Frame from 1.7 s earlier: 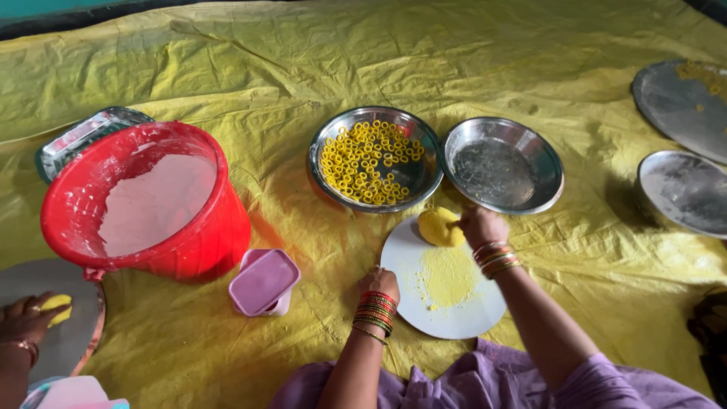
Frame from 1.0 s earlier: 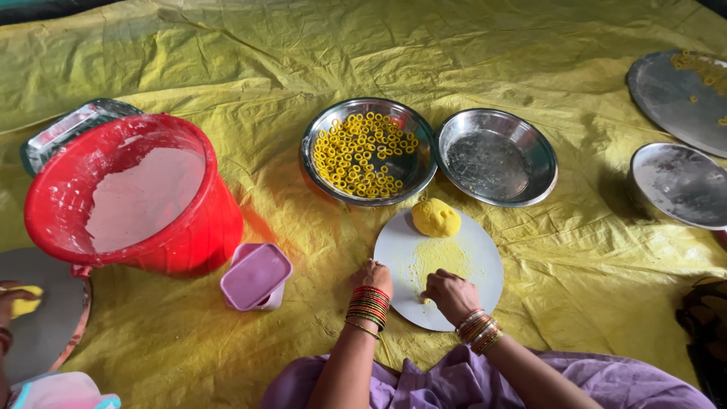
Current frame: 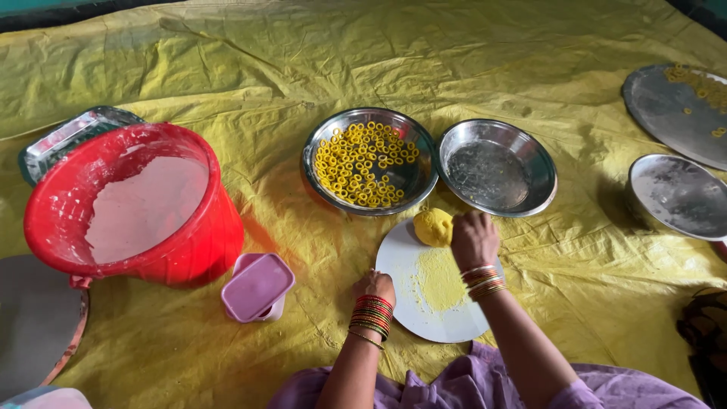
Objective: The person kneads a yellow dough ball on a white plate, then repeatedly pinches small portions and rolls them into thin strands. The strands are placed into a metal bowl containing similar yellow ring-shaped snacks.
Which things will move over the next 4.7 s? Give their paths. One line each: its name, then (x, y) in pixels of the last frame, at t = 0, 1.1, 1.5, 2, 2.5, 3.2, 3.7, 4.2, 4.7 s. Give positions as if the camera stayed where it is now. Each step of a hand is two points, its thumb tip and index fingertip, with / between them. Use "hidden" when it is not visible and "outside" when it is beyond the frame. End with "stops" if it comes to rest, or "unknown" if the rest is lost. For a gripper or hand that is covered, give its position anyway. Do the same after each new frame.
right hand: (457, 223)/(456, 222) (409, 257)/(416, 237) (423, 284)/(416, 274) (417, 266)/(423, 249) (416, 274)/(417, 260) (422, 262)/(418, 256) (419, 261)/(415, 254) (419, 254)/(418, 249) (422, 252)/(421, 247)

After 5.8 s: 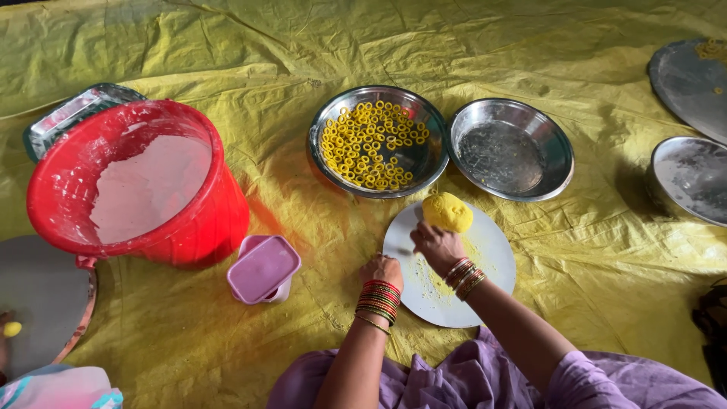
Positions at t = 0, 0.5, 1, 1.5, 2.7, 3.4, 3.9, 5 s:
small yellow dough piece: hidden hidden (430, 300) (429, 284) (461, 228) hidden hidden hidden
right hand: (417, 245)/(416, 239) (420, 247)/(420, 241) (428, 289)/(426, 280) (430, 274)/(424, 268) (447, 257)/(459, 256) (473, 188)/(486, 184) (438, 232)/(439, 225) (432, 284)/(428, 278)

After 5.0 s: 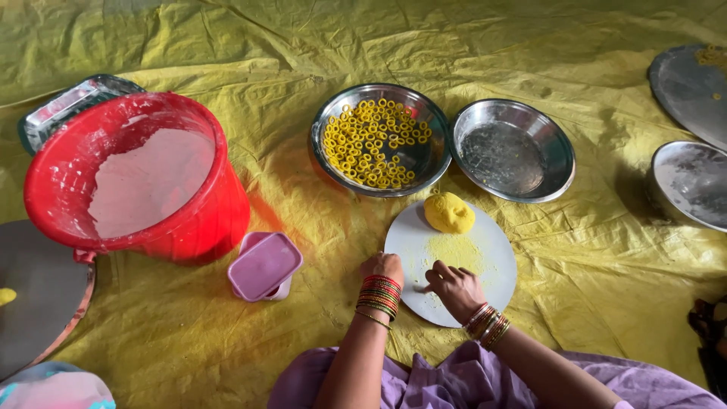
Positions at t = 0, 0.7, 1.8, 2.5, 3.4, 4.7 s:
right hand: (432, 281)/(428, 275) (445, 286)/(446, 280) (449, 243)/(455, 238) (465, 253)/(462, 251) (494, 248)/(503, 253) (494, 236)/(502, 236)

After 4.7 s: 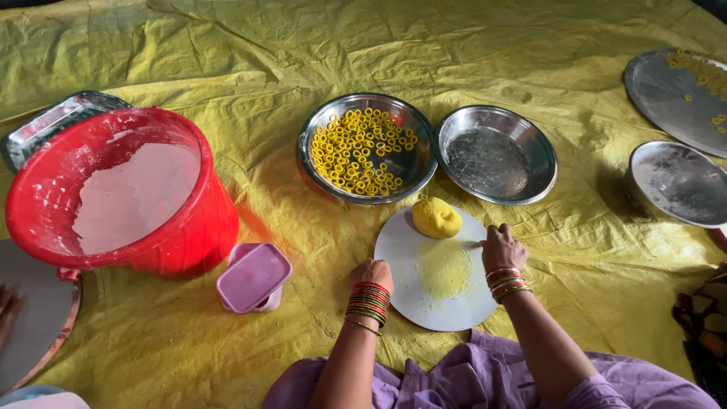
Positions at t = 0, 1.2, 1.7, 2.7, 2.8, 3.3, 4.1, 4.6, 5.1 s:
right hand: (483, 237)/(491, 236) (472, 249)/(484, 248) (450, 267)/(457, 267) (467, 294)/(463, 285) (442, 301)/(441, 295) (464, 288)/(466, 284) (442, 285)/(445, 283) (437, 298)/(427, 287) (469, 283)/(465, 276)

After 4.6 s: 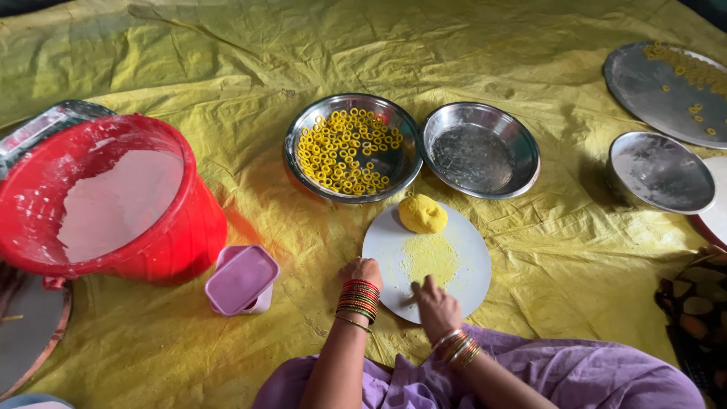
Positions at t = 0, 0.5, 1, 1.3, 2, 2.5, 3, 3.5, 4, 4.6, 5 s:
left hand: (370, 274)/(370, 278) (371, 275)/(370, 279) (372, 275)/(368, 268) (371, 274)/(367, 271) (369, 275)/(368, 280) (369, 274)/(368, 278) (369, 273)/(368, 279) (367, 272)/(366, 275) (366, 264)/(362, 271) (383, 264)/(382, 266) (429, 286)/(423, 289)
right hand: (425, 295)/(415, 285) (456, 279)/(453, 272) (473, 265)/(482, 261) (431, 293)/(431, 293) (433, 291)/(433, 291) (455, 279)/(451, 275) (463, 273)/(460, 272) (464, 256)/(476, 255) (459, 261)/(467, 260) (419, 286)/(429, 290) (427, 287)/(433, 294)

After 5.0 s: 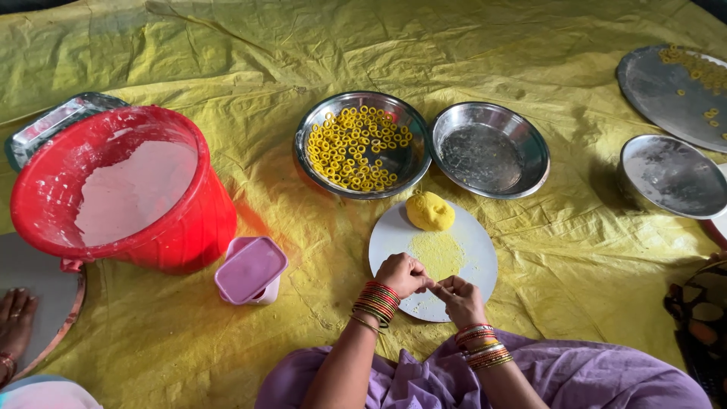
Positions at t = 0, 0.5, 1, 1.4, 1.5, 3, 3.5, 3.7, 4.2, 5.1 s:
left hand: (433, 283)/(427, 285) (403, 279)/(398, 278) (384, 279)/(361, 247) (381, 287)/(355, 241) (381, 286)/(355, 241) (367, 263)/(356, 243) (370, 261)/(353, 253) (370, 275)/(354, 244) (376, 275)/(356, 240) (375, 273)/(353, 235)
right hand: (431, 284)/(437, 292) (472, 269)/(466, 272) (475, 254)/(484, 259) (454, 268)/(454, 264) (437, 276)/(437, 272) (457, 273)/(453, 267) (470, 265)/(469, 261) (449, 275)/(451, 268) (435, 287)/(431, 284) (480, 251)/(482, 250)

